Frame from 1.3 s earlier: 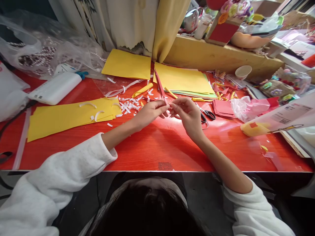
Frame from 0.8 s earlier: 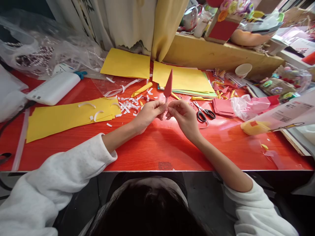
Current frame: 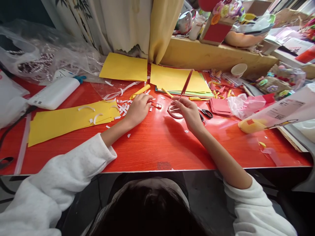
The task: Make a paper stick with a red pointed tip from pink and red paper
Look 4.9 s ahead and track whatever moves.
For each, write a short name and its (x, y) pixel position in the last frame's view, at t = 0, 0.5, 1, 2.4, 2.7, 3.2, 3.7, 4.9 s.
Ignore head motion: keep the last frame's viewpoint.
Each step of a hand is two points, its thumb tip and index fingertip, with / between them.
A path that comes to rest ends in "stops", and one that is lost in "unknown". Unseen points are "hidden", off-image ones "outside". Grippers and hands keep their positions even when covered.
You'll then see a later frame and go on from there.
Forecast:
pink paper stick with red pointed tip: (185, 88) (178, 90) (170, 89) (161, 95) (166, 96) (159, 98) (172, 87) (180, 89)
pink paper stick with red pointed tip: (156, 105) (152, 101) (162, 92) (158, 91) (164, 87) (160, 86) (162, 89) (156, 90)
left hand: (152, 104)/(155, 100) (153, 107)/(156, 106) (157, 103)/(165, 100) (167, 104)/(168, 100) (165, 97)/(166, 102) (164, 99)/(161, 103) (159, 102)/(156, 92) (158, 99)/(157, 98)
right hand: (174, 101)/(173, 100) (172, 104)/(171, 104) (174, 102)/(174, 99) (167, 109)/(163, 110) (171, 106)/(170, 111) (162, 114)/(160, 114) (174, 102)/(172, 103) (174, 107)/(168, 101)

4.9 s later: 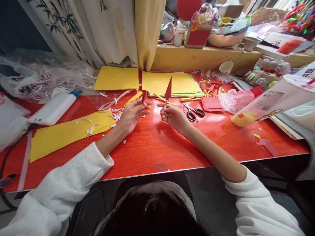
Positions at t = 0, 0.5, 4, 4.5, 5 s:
pink paper stick with red pointed tip: (168, 94) (158, 97) (151, 111) (151, 110) (167, 93)
pink paper stick with red pointed tip: (144, 97) (149, 88) hidden hidden hidden
right hand: (164, 110)/(159, 106) (161, 111)/(160, 108) (158, 112)/(158, 109) (158, 112)/(158, 109) (182, 94)/(183, 93)

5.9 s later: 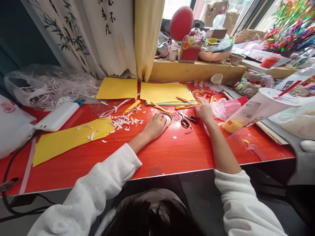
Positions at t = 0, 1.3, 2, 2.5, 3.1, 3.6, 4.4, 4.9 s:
pink paper stick with red pointed tip: (183, 100) (154, 100) (161, 97) (165, 100) (162, 101) (163, 100) (161, 104) (162, 104)
left hand: (168, 126)/(166, 122) (160, 108)/(161, 112) (164, 111)/(166, 111) (164, 113)/(167, 112) (164, 113)/(164, 116) (162, 114)/(163, 115) (161, 115)/(162, 118) (163, 114)/(167, 115)
right hand: (196, 105)/(196, 97) (166, 111)/(166, 111) (168, 109)/(165, 109) (165, 112)/(166, 111) (165, 112)/(164, 113) (162, 114)/(163, 112) (166, 111)/(164, 110) (165, 111)/(163, 110)

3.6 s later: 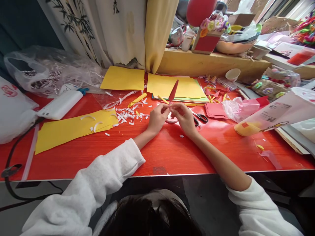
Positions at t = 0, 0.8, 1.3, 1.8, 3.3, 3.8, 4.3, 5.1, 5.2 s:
small red paper square: (215, 109) (215, 109) (215, 109) (215, 109) (215, 109) (215, 110) (178, 102) (171, 95) (171, 94)
left hand: (170, 109)/(171, 111) (168, 111)/(170, 114) (171, 110)/(175, 111) (176, 110)/(173, 113) (173, 108)/(172, 110) (173, 108)/(172, 113) (172, 105)/(169, 106) (158, 100)/(157, 93) (160, 102)/(160, 93)
right hand: (171, 110)/(172, 108) (175, 107)/(173, 105) (174, 107)/(172, 106) (176, 105)/(174, 109) (208, 105)/(216, 102) (214, 107)/(213, 108) (183, 99)/(180, 105) (176, 104)/(176, 93) (176, 105)/(176, 96)

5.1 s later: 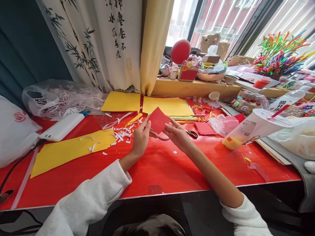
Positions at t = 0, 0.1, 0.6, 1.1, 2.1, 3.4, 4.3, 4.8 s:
small red paper square: (158, 121) (159, 120) (160, 127) (157, 129) (155, 130) (154, 126) (152, 132) (154, 130)
tall drink cup with red straw: (251, 128) (251, 128) (251, 128) (251, 128) (262, 130) (244, 126) stops
left hand: (151, 122)/(151, 115) (153, 123)/(153, 115) (154, 129)/(151, 118) (151, 127)/(154, 123) (147, 129)/(150, 126) (148, 126)/(147, 121) (147, 121)/(152, 123) (155, 130)/(153, 123)
right hand: (167, 124)/(166, 116) (167, 125)/(167, 118) (168, 124)/(166, 117) (163, 129)/(160, 129) (266, 127)/(266, 125) (202, 130)/(197, 127) (154, 128)/(156, 134) (156, 127)/(157, 135)

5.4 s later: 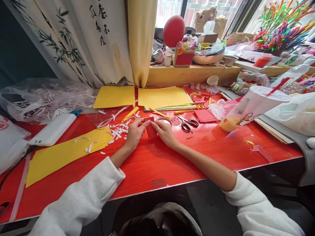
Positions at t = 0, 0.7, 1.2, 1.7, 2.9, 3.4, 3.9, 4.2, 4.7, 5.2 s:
small red paper square: (151, 128) (151, 129) (151, 129) (152, 129) (156, 136) (155, 138) (154, 137) (154, 136) (154, 135) (157, 128)
left hand: (151, 121)/(151, 123) (151, 121)/(150, 124) (151, 122)/(148, 126) (148, 120)/(146, 125) (154, 128)/(152, 130) (154, 129)/(153, 131) (155, 128)/(155, 130) (155, 127)/(154, 130) (155, 127)/(152, 131) (155, 127)/(152, 131)
right hand: (151, 122)/(158, 130) (152, 122)/(158, 130) (152, 122)/(158, 131) (152, 122)/(160, 130) (152, 123)/(154, 127) (153, 125)/(155, 128) (154, 124)/(156, 128) (154, 122)/(156, 127) (153, 122)/(156, 127) (158, 116)/(160, 122)

